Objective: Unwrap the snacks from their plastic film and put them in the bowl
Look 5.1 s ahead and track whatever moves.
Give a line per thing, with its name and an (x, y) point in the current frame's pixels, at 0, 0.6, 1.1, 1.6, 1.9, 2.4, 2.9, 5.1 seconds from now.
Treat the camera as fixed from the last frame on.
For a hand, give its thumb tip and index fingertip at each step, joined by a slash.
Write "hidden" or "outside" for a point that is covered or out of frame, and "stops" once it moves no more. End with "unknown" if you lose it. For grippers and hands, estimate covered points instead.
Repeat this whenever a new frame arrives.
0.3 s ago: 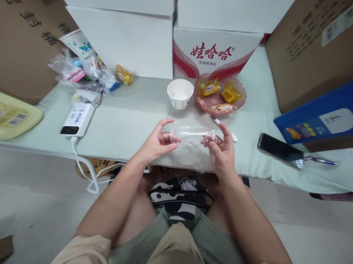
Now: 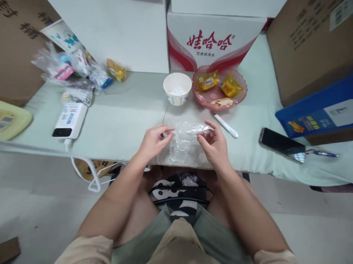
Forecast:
clear plastic film: (188, 142) (181, 141) (182, 138) (185, 142) (184, 139) (183, 145) (182, 132) hidden
left hand: (173, 135)/(174, 131) (172, 128)/(172, 127) (177, 134)/(174, 133) (178, 137)/(178, 133) (178, 134)/(173, 132) (168, 128)/(171, 135) (172, 132)/(162, 113) (134, 114)/(140, 118)
right hand: (197, 136)/(201, 125) (190, 138)/(196, 128) (193, 136)/(195, 139) (197, 143)/(193, 134) (195, 141)/(192, 138) (204, 138)/(196, 144) (193, 140)/(195, 139) (128, 83)/(123, 76)

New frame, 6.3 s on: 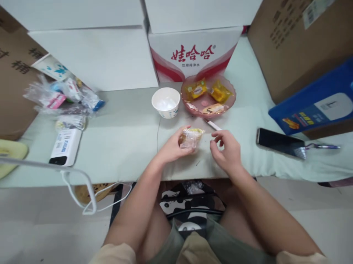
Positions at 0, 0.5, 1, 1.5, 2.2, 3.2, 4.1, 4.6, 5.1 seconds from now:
yellow snack packet: (191, 138) (177, 132) (187, 133) (191, 138) (190, 136) (189, 135) (190, 143) (194, 145) (195, 147)
clear plastic film: (191, 138) (180, 132) (186, 131) (193, 133) (192, 133) (186, 133) (181, 130) (186, 134) (193, 153)
white utility knife: (214, 126) (217, 132) (208, 132) (200, 135) (204, 142) (229, 135) stops
left hand: (197, 150)/(192, 127) (178, 132)/(169, 115) (191, 141)/(185, 121) (191, 137)/(182, 117) (192, 140)/(178, 115) (173, 127)/(173, 130) (170, 122)/(171, 124) (192, 145)/(187, 157) (186, 142)/(185, 149)
right hand: (213, 142)/(210, 138) (223, 137)/(220, 134) (214, 138)/(210, 137) (210, 140)/(203, 138) (213, 149)/(205, 146) (236, 141)/(234, 137) (201, 160)/(198, 162) (203, 167)/(199, 169) (205, 155)/(201, 154)

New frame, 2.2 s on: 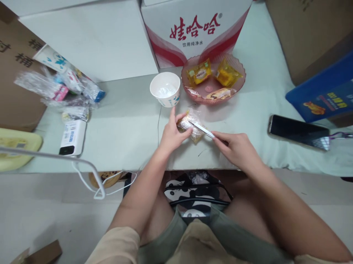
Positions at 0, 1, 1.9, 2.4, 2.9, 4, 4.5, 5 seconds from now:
yellow snack packet: (191, 125) (190, 125) (191, 133) (195, 134) (196, 136) (236, 74) (211, 80) (208, 81)
clear plastic film: (193, 122) (186, 122) (180, 119) (185, 122) (193, 143) (181, 140) (167, 143) (170, 139)
white utility knife: (205, 131) (235, 123) stops
left hand: (192, 129)/(178, 103) (172, 116)/(172, 119) (168, 110)/(170, 112) (192, 134)/(187, 146) (186, 131)/(185, 139) (149, 119)/(149, 122) (143, 120)/(144, 125) (146, 118)/(147, 125)
right hand: (215, 139)/(207, 136) (243, 129)/(240, 125) (201, 150)/(198, 152) (202, 157)/(198, 160) (205, 145)/(201, 143) (223, 94)/(245, 54) (205, 86)/(210, 68) (211, 70)/(211, 59)

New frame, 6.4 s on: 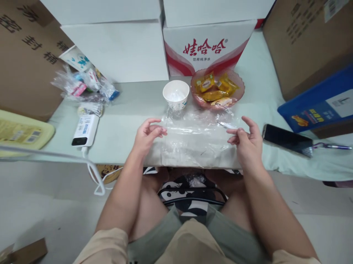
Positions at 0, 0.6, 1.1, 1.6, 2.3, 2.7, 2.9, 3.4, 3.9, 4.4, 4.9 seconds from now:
clear plastic film: (194, 138) (196, 151) (192, 143) (183, 150) (184, 133) (184, 140) (184, 138) (185, 138) (188, 130) (188, 134) (185, 137)
left hand: (164, 130)/(161, 121) (165, 147)/(160, 146) (171, 124)/(165, 125) (179, 141)/(171, 138) (182, 134)/(176, 121) (178, 142)/(170, 118) (174, 138)/(178, 135) (179, 128)/(175, 124) (183, 133)/(182, 126) (180, 131)/(179, 126) (174, 135)/(176, 124)
right hand: (238, 127)/(240, 117) (230, 141)/(229, 146) (226, 135)/(231, 121) (193, 146)/(187, 125) (192, 132)/(193, 131) (192, 142)/(199, 118) (196, 139)/(192, 136) (193, 136)/(200, 121) (197, 131)/(197, 132) (196, 135)/(195, 131) (196, 138)/(198, 124)

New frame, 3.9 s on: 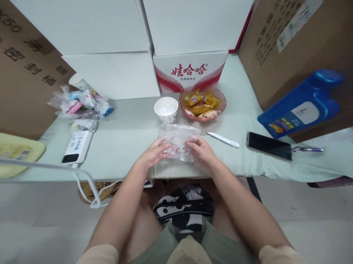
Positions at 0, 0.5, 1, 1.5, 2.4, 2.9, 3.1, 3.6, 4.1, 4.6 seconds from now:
clear plastic film: (179, 142) (178, 147) (176, 149) (182, 135) (166, 100) hidden hidden hidden hidden hidden
left hand: (173, 145)/(174, 139) (171, 144)/(171, 139) (164, 149)/(168, 137) (179, 147)/(172, 135) (164, 108)/(166, 104) (173, 116)/(175, 113) (174, 117)/(174, 114) (166, 110)/(173, 112) (169, 117)/(171, 117) (105, 91)/(106, 93)
right hand: (186, 143)/(186, 144) (185, 147)/(185, 143) (186, 149)/(188, 136) (189, 148)/(189, 145) (188, 138)/(186, 137) (187, 137)/(185, 138) (187, 138)/(184, 140) (184, 138)/(181, 140) (178, 138)/(176, 141) (164, 145)/(165, 148)

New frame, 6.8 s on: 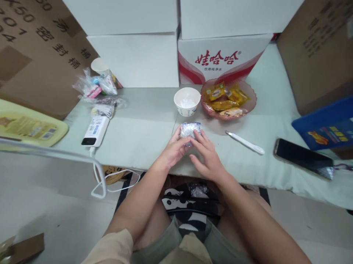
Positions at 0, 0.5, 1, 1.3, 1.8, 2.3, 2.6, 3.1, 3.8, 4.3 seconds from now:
white utility knife: (245, 143) (241, 134) (211, 139) (217, 141) (229, 136) (235, 142) stops
blue snack packet: (190, 131) (190, 128) (201, 131) (187, 122) (192, 136) (199, 142) (190, 141) (189, 142) (201, 146) (221, 137)
clear plastic film: (190, 131) (191, 128) (202, 132) (188, 122) (190, 134) (186, 134) (190, 137) (184, 143) (180, 145) (176, 139)
left hand: (192, 137)/(188, 125) (198, 140)/(185, 118) (208, 143)/(197, 121) (197, 132)/(181, 115) (185, 131)/(182, 126) (187, 133)/(186, 133) (175, 126)/(170, 123) (187, 146)/(180, 149) (173, 132)/(177, 141) (142, 129)/(152, 136)
right hand: (194, 153)/(188, 138) (239, 141)/(235, 139) (213, 146)/(208, 150) (221, 147)/(215, 150) (230, 140)/(228, 130) (203, 150)/(199, 136) (213, 152)/(218, 154) (181, 189)/(182, 190) (200, 143)/(199, 138) (230, 135)/(209, 130)

